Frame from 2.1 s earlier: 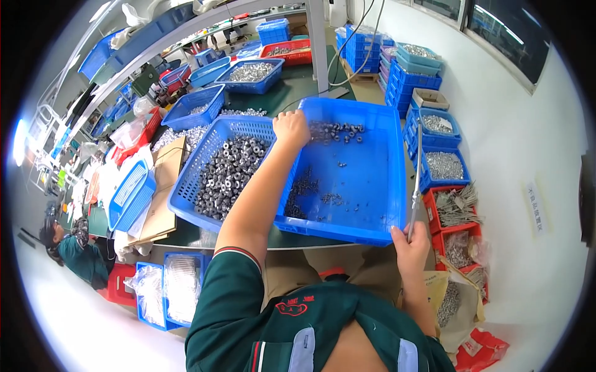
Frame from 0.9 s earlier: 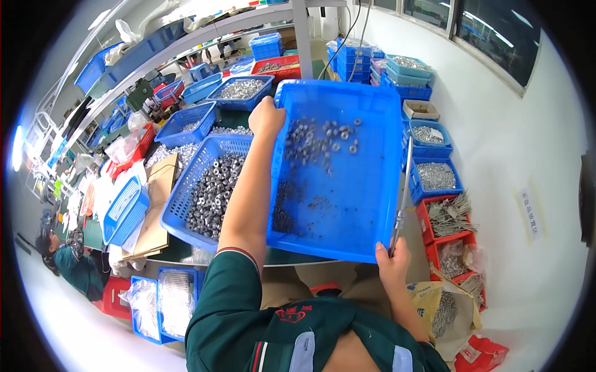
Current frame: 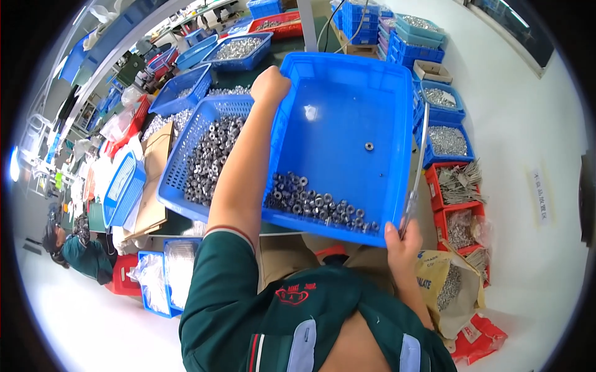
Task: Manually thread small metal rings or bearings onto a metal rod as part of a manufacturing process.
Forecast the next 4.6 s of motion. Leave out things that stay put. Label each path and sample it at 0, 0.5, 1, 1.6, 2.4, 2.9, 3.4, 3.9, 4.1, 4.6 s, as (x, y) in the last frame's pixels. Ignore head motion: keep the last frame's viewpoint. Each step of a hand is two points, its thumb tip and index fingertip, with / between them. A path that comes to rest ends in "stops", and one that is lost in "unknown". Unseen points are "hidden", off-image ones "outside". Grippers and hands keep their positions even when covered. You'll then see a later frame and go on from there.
long metal rod with stacked rings: (420, 169) (420, 165) (442, 177) (368, 181) (361, 175) (372, 166) (377, 172) (373, 170) (368, 173) (365, 174)
small metal ring: (369, 146) (369, 146) (358, 130) (344, 111) (322, 120) (368, 190) (377, 196) (377, 194) (375, 197) (372, 199)
left hand: (282, 81)/(278, 80) (289, 93)/(284, 90) (372, 166)/(370, 158) (338, 100)/(347, 106) (330, 106)/(341, 105) (371, 180)/(381, 181) (312, 173)/(313, 165) (319, 171)/(322, 165) (336, 113)/(341, 116) (337, 109)/(346, 108)
right hand: (390, 225)/(398, 228) (394, 215)/(400, 220) (415, 227)/(413, 234) (378, 246)/(373, 254) (371, 238)/(368, 248) (374, 227)/(368, 235) (378, 234)/(374, 240) stops

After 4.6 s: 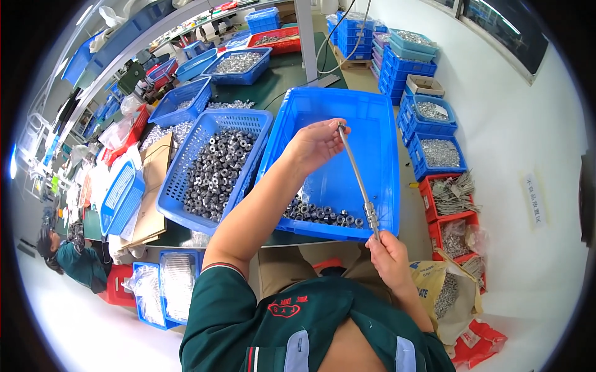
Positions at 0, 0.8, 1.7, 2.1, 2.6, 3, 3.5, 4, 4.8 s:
long metal rod with stacked rings: (361, 184) (378, 183) (378, 184) (368, 186) (370, 187) (373, 185) (375, 188) (376, 187) (364, 192)
small metal ring: (369, 206) (381, 205) (383, 207) (375, 207) (376, 209) (378, 206) (379, 207) (379, 206) (370, 209)
small metal ring: (342, 126) (380, 199) (382, 201) (373, 203) (375, 204) (376, 201) (378, 203) (379, 201) (369, 205)
small metal ring: hidden hidden (354, 148) (345, 128) (362, 157) (375, 196) (378, 198) (377, 197) (367, 201)
left hand: (334, 123)/(343, 122) (370, 186)/(383, 176) (351, 139)/(355, 142) (338, 122)/(346, 123) (356, 154)/(364, 150) (367, 189)/(375, 186) (330, 213)/(335, 210) (334, 189)/(338, 187) (330, 121)/(341, 125)

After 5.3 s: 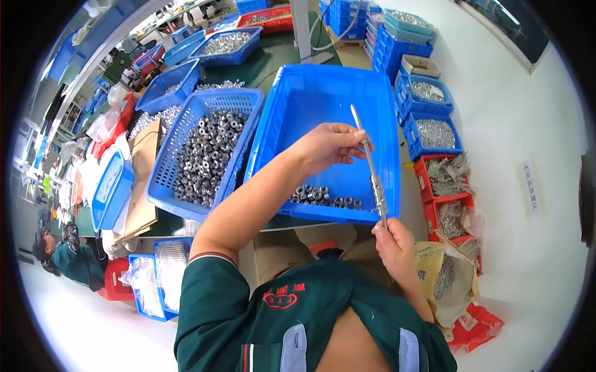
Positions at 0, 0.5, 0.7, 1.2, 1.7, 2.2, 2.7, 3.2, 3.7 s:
long metal rod with stacked rings: (372, 167) (383, 166) (384, 170) (383, 171) (380, 171) (373, 172) (370, 175) (376, 167) (392, 167)
small metal ring: (377, 187) (388, 185) (388, 189) (387, 190) (384, 189) (380, 189) (376, 194) (381, 186) (396, 184)
small metal ring: (376, 182) (387, 180) (387, 184) (386, 185) (384, 185) (378, 184) (375, 189) (379, 180) (395, 179)
small metal ring: (374, 178) (386, 176) (386, 180) (385, 181) (382, 180) (377, 180) (374, 185) (379, 176) (394, 174)
small metal ring: (364, 139) (385, 172) (385, 176) (384, 177) (381, 175) (375, 176) (372, 181) (377, 171) (393, 170)
small metal ring: hidden hidden hidden hidden hidden (348, 114) (350, 114) (370, 134) (392, 165)
left hand: (360, 130)/(366, 138) (360, 171)/(363, 164) (355, 197)/(359, 190) (341, 188)/(345, 186) (349, 165)/(348, 159) (345, 109)/(351, 113) (345, 108)/(354, 113) (366, 131)/(374, 134) (368, 159)/(373, 154)
right hand: (379, 230)/(377, 234) (384, 231)/(382, 235) (388, 231)/(385, 236) (387, 231)/(383, 238) (384, 232)/(381, 236) (387, 231)/(384, 236) (381, 236)/(380, 241) (385, 233)/(381, 237) (394, 231)/(389, 235)

